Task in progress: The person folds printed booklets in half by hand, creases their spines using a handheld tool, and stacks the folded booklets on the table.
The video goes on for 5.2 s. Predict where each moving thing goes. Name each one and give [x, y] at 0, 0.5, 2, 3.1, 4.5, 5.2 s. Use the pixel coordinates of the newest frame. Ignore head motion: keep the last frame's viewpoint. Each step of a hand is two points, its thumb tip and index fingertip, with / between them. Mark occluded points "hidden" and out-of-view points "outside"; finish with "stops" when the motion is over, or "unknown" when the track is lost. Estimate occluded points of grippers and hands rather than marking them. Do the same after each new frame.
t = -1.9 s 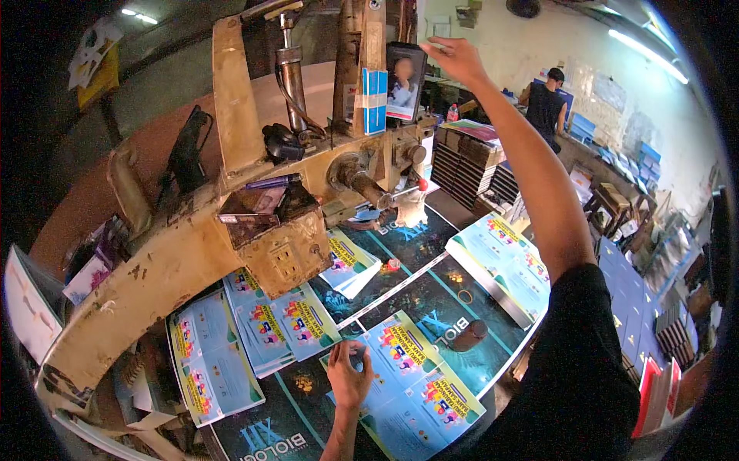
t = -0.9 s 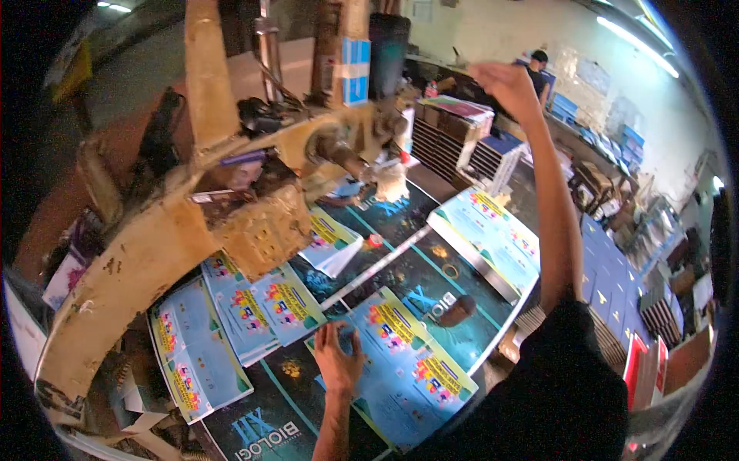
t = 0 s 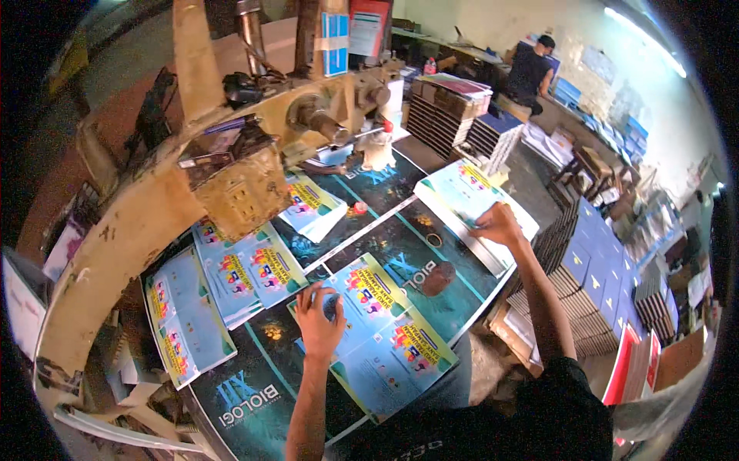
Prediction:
blue and yellow printed booklet sheets: [372, 337] [372, 337] [340, 375] [343, 405] [352, 332] [324, 381]
blue and yellow printed cover sheet: [476, 202] [472, 203] [479, 201] [306, 365] [360, 318] hidden
left hand: [337, 300]/[330, 293] [341, 300]/[332, 292] [286, 390]/[274, 380] [271, 424]/[260, 413] [303, 376]/[258, 355] [319, 428]/[306, 410]
right hand: [473, 232]/[481, 225] [475, 226]/[482, 222] [476, 223]/[473, 222] [416, 238]/[390, 224] [432, 326]/[433, 303] [356, 404]/[337, 368]

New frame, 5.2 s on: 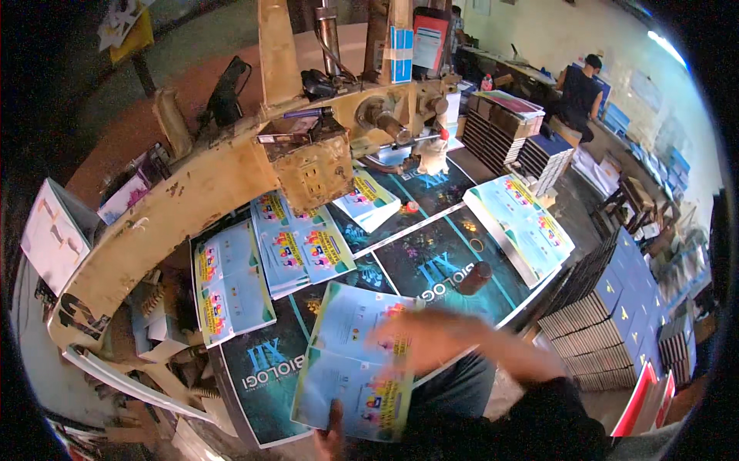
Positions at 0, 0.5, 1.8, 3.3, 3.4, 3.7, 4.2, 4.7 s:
blue and yellow printed booklet sheets: [356, 362] [359, 355] [370, 360] [371, 372] [371, 374] [372, 373] [375, 373] [367, 375]
left hand: [339, 405]/[331, 387] [317, 404]/[315, 390] [310, 393]/[298, 379] [332, 445]/[314, 413] [331, 444]/[314, 412] [328, 443]/[312, 411] [324, 439]/[318, 406] [326, 418]/[318, 394]
right hand: [384, 382]/[372, 348] [456, 11]/[457, 8] [441, 328]/[440, 319] [442, 357]/[446, 335] [438, 367]/[440, 334] [455, 405]/[429, 361] [460, 364]/[432, 356] [450, 376]/[437, 337]

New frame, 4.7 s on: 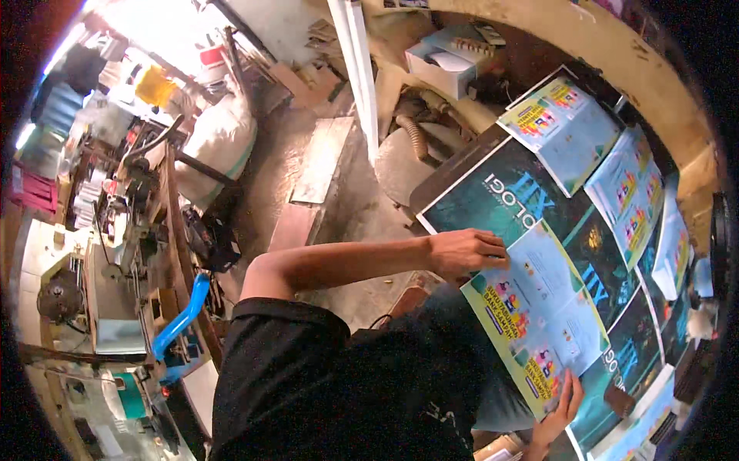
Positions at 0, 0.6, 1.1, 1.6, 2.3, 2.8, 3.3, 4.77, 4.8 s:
blue and yellow printed booklet sheets: [538, 316] [536, 320] [549, 308] [553, 304] [558, 309] [563, 306] [565, 298] [567, 301] [565, 305]
brown cylindrical creasing tool: [619, 401] [619, 401] [619, 401] [619, 401] [619, 401] [619, 400] [583, 347] [593, 370] [591, 373]
left hand: [479, 282]/[509, 267] [488, 282]/[509, 265] [498, 287]/[519, 258] [507, 270]/[517, 213] [586, 316]/[616, 294] [595, 306]/[618, 282] [594, 290]/[616, 267] [596, 337]/[630, 319] [596, 339]/[630, 319]
right hand: [534, 399]/[571, 375] [551, 404]/[567, 379] [567, 383]/[576, 380] [567, 359]/[589, 359] [568, 360]/[591, 355] [642, 380]/[627, 393] [610, 328]/[583, 343] [618, 344]/[583, 378] [617, 344]/[582, 379]

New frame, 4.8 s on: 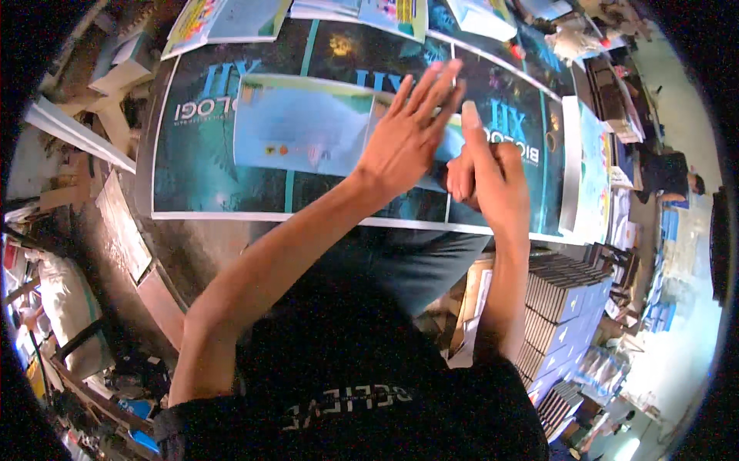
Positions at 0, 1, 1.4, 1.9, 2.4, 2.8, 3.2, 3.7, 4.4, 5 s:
blue and yellow printed booklet sheets: [367, 131] [356, 126] [370, 122] [356, 116] [342, 131] [348, 135] [349, 110] [363, 133] [380, 128] [361, 141]
brown cylindrical creasing tool: [468, 175] [459, 172] [302, 160] [284, 151] [232, 151] [254, 167] [391, 158] [515, 180] [503, 177] [535, 171]
left hand: [443, 131]/[466, 79] [462, 137]/[460, 85] [458, 128]/[470, 81] [452, 116]/[432, 50] [412, 97]/[381, 36] [379, 85]/[355, 39] [366, 75]/[347, 32] [387, 114]/[372, 54] [382, 110]/[367, 50] [266, 151]/[232, 107]
right hand: [471, 116]/[466, 187] [510, 91]/[488, 174] [257, 118]/[289, 163] [268, 126]/[303, 95] [228, 62]/[259, 113] [243, 76]/[300, 20] [386, 113]/[380, 157] [529, 132]/[499, 193] [502, 135]/[490, 170] [513, 186]/[539, 180]

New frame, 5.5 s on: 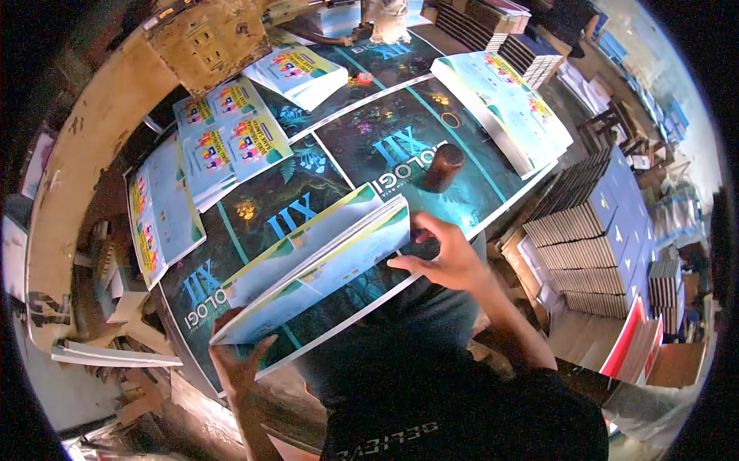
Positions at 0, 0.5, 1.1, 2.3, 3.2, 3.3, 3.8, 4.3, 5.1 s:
blue and yellow printed booklet sheets: [318, 271] [301, 276] [300, 257] [319, 283] [329, 293] [328, 295] [327, 295] [327, 297] [304, 262]
left hand: [273, 337]/[241, 312] [236, 355]/[210, 321] [245, 290]/[232, 271] [231, 335]/[218, 327] [304, 383]/[266, 341] [299, 383]/[264, 343] [275, 370]/[263, 341] [262, 355]/[249, 337] [255, 306]/[218, 283]
right hand: [396, 264]/[401, 219] [405, 267]/[378, 219] [367, 223]/[364, 202] [409, 244]/[407, 220] [415, 252]/[417, 237] [429, 270]/[408, 240] [432, 283]/[400, 268] [423, 277]/[397, 257] [365, 239]/[372, 205]

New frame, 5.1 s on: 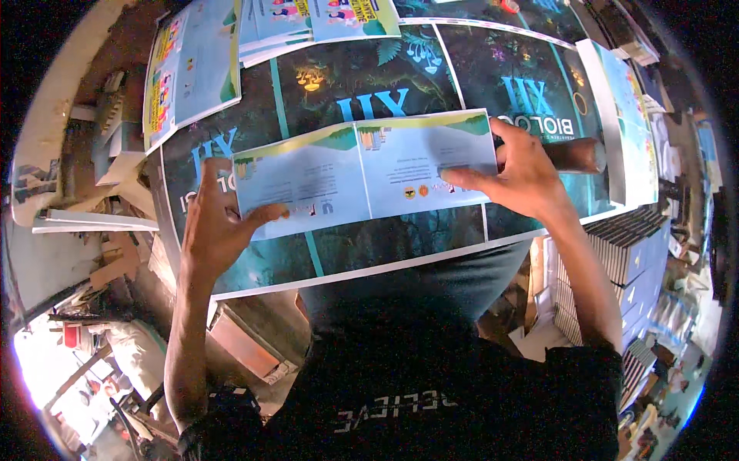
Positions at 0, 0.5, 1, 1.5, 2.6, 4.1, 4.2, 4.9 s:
blue and yellow printed booklet sheets: [365, 173] [358, 174] [362, 176] [362, 184] [340, 171] [404, 283] [390, 290] [391, 192]
left hand: [278, 206]/[239, 163] [377, 131]/[353, 75] [366, 138]/[349, 102] [279, 238]/[236, 219] [187, 161]/[242, 139] [264, 302]/[259, 262] [242, 300]/[246, 286] [246, 292]/[211, 248]
right hand: [452, 178]/[469, 141] [450, 179]/[464, 144] [451, 183]/[467, 144] [474, 199]/[481, 173] [478, 254]/[475, 248] [500, 300]/[481, 285] [487, 321]/[469, 314] [500, 272]/[513, 237]

